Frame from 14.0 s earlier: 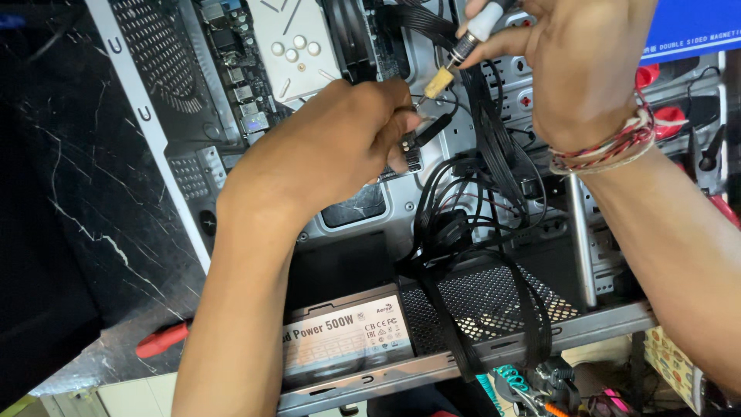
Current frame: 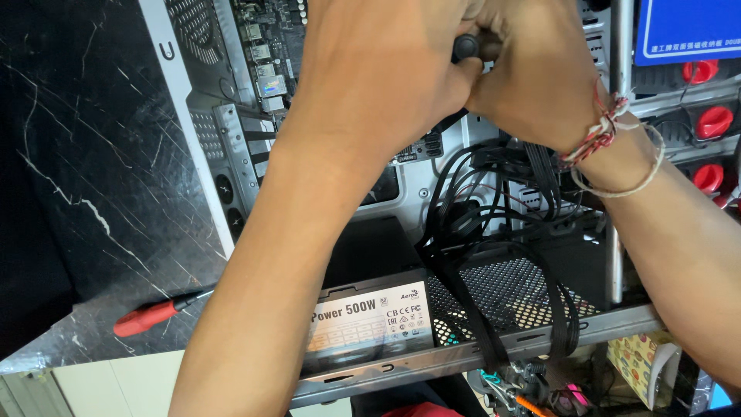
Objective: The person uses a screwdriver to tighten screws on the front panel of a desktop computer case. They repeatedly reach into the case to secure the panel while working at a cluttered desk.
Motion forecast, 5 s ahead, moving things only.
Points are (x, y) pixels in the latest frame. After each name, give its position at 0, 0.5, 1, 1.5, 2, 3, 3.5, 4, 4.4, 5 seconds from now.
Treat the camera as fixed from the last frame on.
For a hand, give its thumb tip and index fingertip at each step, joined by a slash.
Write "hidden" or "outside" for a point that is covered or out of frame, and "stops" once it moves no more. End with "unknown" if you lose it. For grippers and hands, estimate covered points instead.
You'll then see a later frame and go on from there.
grey and black precision screwdriver with yellow-taped tip: (465, 47) (462, 49) (457, 61) (452, 56) (455, 58) (453, 60) (457, 70) (453, 65) (456, 60) (540, 2)
right hand: (487, 66)/(455, 59) (480, 70)/(487, 59) (455, 80)/(457, 54) (458, 83)/(464, 51) (462, 80)/(474, 53) (460, 84)/(453, 53) (452, 88)/(470, 64) (452, 84)/(469, 66) (459, 81)/(464, 58) outside

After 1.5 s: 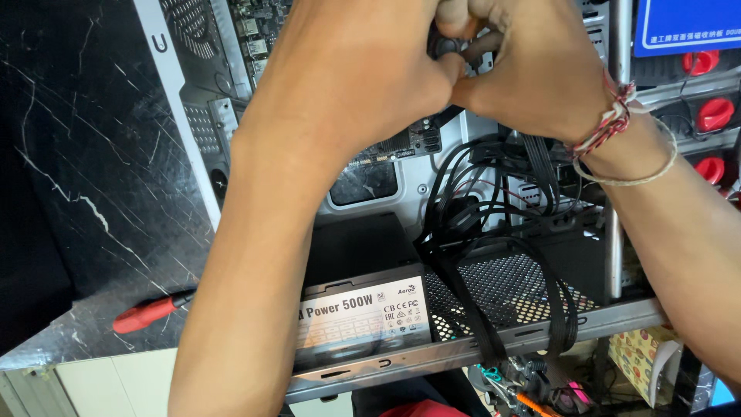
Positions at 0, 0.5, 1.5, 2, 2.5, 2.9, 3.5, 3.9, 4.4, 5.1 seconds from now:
grey and black precision screwdriver with yellow-taped tip: (448, 49) (452, 51) (450, 53) (453, 63) (449, 58) (452, 53) outside outside outside outside
left hand: (426, 71)/(423, 39) (433, 69)/(427, 41) (432, 77)/(429, 42) (439, 97)/(440, 50) (442, 87)/(423, 52) (448, 80)/(429, 41) outside (661, 13)/outside outside outside
right hand: (455, 77)/(461, 44) (459, 74)/(471, 46) (458, 78)/(449, 46) (449, 82)/(467, 58) (449, 78)/(466, 59) (457, 75)/(461, 51) outside outside unknown

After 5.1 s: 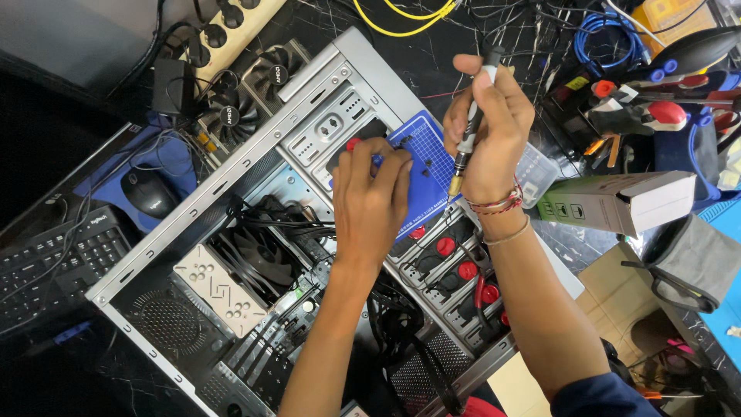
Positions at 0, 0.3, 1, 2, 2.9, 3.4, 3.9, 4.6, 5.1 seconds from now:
grey and black precision screwdriver with yellow-taped tip: (476, 114) (470, 114) (370, 200) (284, 249) (219, 254) (82, 320) (134, 307) (158, 291) (154, 296)
small black screw: hidden hidden (322, 245) (224, 292) (176, 300) hidden hidden hidden hidden
left hand: (405, 161)/(406, 155) (392, 175)/(391, 171) (314, 248)/(303, 233) (239, 292)/(230, 282) (187, 314)/(168, 310) (213, 314)/(232, 316) (274, 310)/(258, 285) (252, 310)/(230, 282) (256, 280)/(233, 274)
right hand: (481, 72)/(454, 62) (482, 75)/(457, 64) (391, 173)/(385, 159) (301, 229)/(306, 215) (216, 247)/(223, 219) (84, 329)/(68, 317) (138, 316)/(127, 313) (167, 296)/(145, 295) (167, 301)/(150, 298)

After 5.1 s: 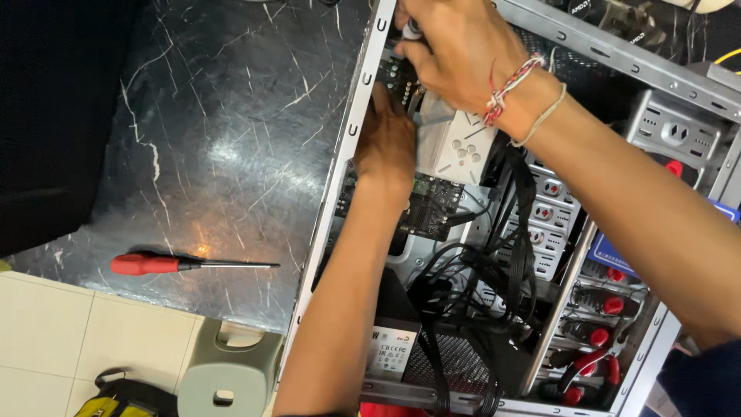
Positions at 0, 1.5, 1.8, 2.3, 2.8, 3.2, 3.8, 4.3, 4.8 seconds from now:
grey and black precision screwdriver with yellow-taped tip: (411, 29) (407, 28) (406, 28) (404, 30) (405, 30) outside outside hidden hidden
left hand: (399, 130)/(387, 99) (399, 131)/(390, 108) (404, 126)/(391, 112) (405, 121)/(392, 112) stops
right hand: (401, 48)/(410, 26) (397, 51)/(405, 28) (395, 52)/(410, 28) (392, 54)/(415, 33) (394, 56)/(409, 35) (420, 42)/(431, 43) (442, 44)/(429, 55) (425, 48)/(441, 74) (424, 44)/(439, 71)

